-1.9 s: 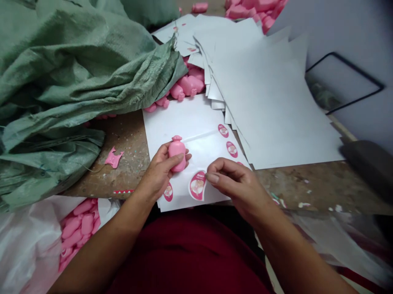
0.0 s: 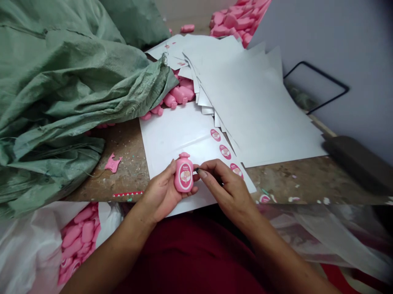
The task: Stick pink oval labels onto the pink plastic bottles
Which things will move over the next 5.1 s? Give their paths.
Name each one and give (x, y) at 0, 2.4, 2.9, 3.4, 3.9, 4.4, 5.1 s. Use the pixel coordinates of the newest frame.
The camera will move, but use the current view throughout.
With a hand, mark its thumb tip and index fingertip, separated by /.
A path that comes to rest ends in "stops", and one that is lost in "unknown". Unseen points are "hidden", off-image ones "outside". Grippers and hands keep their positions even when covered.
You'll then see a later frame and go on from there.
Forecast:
small black blade tool: (196, 171) hidden hidden (200, 176) (183, 183) (181, 181) (181, 180)

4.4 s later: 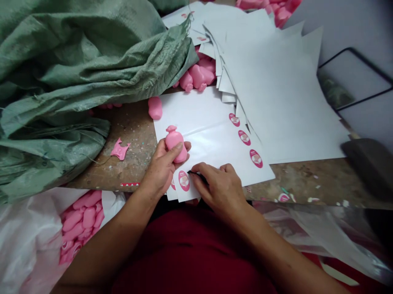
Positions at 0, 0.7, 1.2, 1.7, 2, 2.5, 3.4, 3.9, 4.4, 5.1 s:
pink plastic bottle: (176, 145) (176, 146) (172, 179) (181, 211) (182, 216) (183, 216) (184, 215) (168, 197) (195, 202) (210, 197)
small black blade tool: (197, 174) (197, 172) (200, 180) (194, 190) (192, 194) (191, 192) (194, 191) (222, 188) (268, 185) (251, 195)
pink oval label: (184, 180) (184, 180) (184, 180) (184, 180) (184, 180) (184, 180) (183, 178) (194, 176) (238, 196) (222, 205)
left hand: (183, 143)/(177, 133) (183, 144)/(178, 134) (175, 182)/(178, 169) (169, 211)/(182, 199) (171, 213)/(185, 202) (172, 214)/(185, 202) (172, 213)/(186, 202) (180, 203)/(182, 182) (208, 208)/(203, 185) (207, 179)/(214, 174)
right hand: (194, 172)/(193, 174) (194, 171)/(193, 173) (201, 178)/(195, 176) (198, 191)/(195, 191) (196, 192)/(194, 193) (195, 192)/(193, 193) (200, 186)/(188, 185) (214, 203)/(196, 193) (247, 185)/(240, 187) (227, 200)/(222, 184)

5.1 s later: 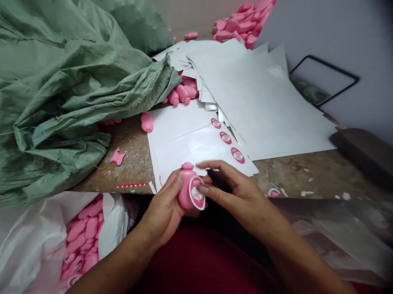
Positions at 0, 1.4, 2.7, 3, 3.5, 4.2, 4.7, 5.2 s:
pink plastic bottle: (188, 187) (190, 185) (78, 234) hidden hidden hidden hidden hidden
small black blade tool: (218, 180) (211, 179) (227, 148) (184, 177) (238, 156) (224, 160) stops
pink oval label: (197, 193) (193, 189) (82, 237) hidden hidden hidden hidden hidden
white label backing sheet: (196, 151) (196, 151) (196, 151) (196, 151) (178, 152) (180, 142) (179, 138) (179, 138)
left hand: (182, 170)/(192, 168) (188, 173)/(195, 166) (98, 232)/(93, 201) (144, 189)/(151, 175) (168, 185)/(173, 171) (207, 177)/(212, 161) (209, 177)/(211, 164) (209, 176)/(210, 160)
right hand: (198, 185)/(196, 174) (198, 180)/(197, 166) (220, 155)/(217, 154) (185, 179)/(180, 180) (243, 155)/(234, 156) (229, 160)/(222, 161) (225, 159)/(219, 162) (222, 161)/(221, 163)

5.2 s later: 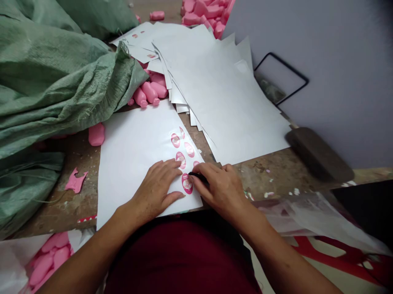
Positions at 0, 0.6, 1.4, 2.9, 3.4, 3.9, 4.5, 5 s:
pink plastic bottle: (96, 134) (96, 134) (167, 175) (178, 182) (166, 194) hidden hidden hidden
pink plastic bottle: (140, 97) (140, 97) (140, 97) (140, 97) (140, 97) (140, 97) (130, 92) (161, 164)
small black blade tool: (196, 175) hidden hidden hidden (201, 172) (193, 169) (203, 157) (200, 168)
pink oval label: (187, 184) (203, 183) (189, 191) (181, 188) (167, 194) hidden hidden hidden
left hand: (183, 193)/(183, 175) (174, 180)/(176, 159) (173, 171)/(166, 157) (183, 176)/(182, 162) (183, 216)/(168, 173) (105, 159)/(122, 145) (133, 92)/(134, 84) (174, 171)/(173, 158)
right hand: (194, 175)/(194, 176) (210, 170)/(213, 177) (194, 177)/(200, 184) (190, 173)/(196, 175) (184, 179)/(190, 164) (184, 170)/(185, 163) (200, 158)/(193, 158) (196, 168)/(189, 167)

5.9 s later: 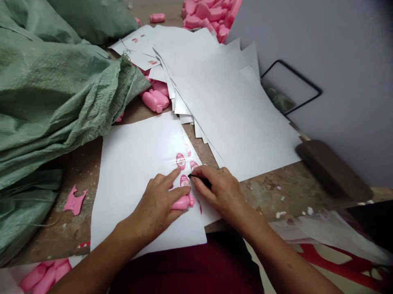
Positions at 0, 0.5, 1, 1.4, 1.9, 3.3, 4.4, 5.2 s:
pink plastic bottle: (182, 202) (179, 203) (167, 184) (162, 171) (163, 174) (178, 201) hidden hidden
pink plastic bottle: (152, 102) (152, 102) (152, 102) (152, 102) (152, 102) (152, 102) (152, 102) (175, 167)
small black blade tool: (198, 178) (197, 177) (197, 177) (196, 177) (200, 176) hidden (202, 178) (195, 153)
pink oval label: (185, 182) (185, 182) (185, 182) (185, 182) (185, 182) (182, 205) hidden hidden
left hand: (183, 202)/(190, 190) (181, 207)/(189, 193) (181, 193)/(183, 179) (175, 173)/(173, 168) (174, 176)/(172, 170) (168, 174)/(191, 178) (93, 208)/(103, 187) (158, 168)/(177, 161)
right hand: (196, 178)/(192, 178) (196, 176)/(192, 177) (196, 176)/(192, 177) (189, 177)/(195, 181) (193, 174)/(196, 175) (188, 192)/(195, 200) (198, 178)/(194, 176) (194, 153)/(191, 154)

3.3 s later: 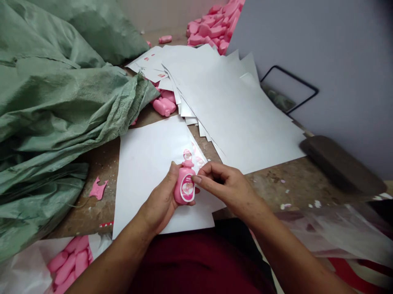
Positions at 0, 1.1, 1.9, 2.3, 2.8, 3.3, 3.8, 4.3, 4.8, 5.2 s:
pink plastic bottle: (161, 108) (161, 108) (182, 161) (184, 165) (184, 167) (184, 167) (181, 170) stops
small black blade tool: hidden (206, 167) (200, 149) (197, 149) (199, 149) (195, 148) (199, 161) (197, 158) (194, 148) (197, 147)
left hand: (176, 159)/(195, 167) (116, 187)/(124, 174) (167, 162)/(184, 157) (169, 167)/(190, 161) (169, 168)/(190, 164) (169, 167)/(190, 164) (170, 169)/(186, 170) stops
right hand: (192, 176)/(199, 184) (201, 165)/(198, 168) (199, 150)/(196, 151) (197, 148)/(195, 151) (197, 148)/(195, 150) (194, 147)/(193, 150) (193, 161)/(188, 155) (190, 157)/(185, 156) (191, 149)/(191, 151) (194, 149)/(192, 150)

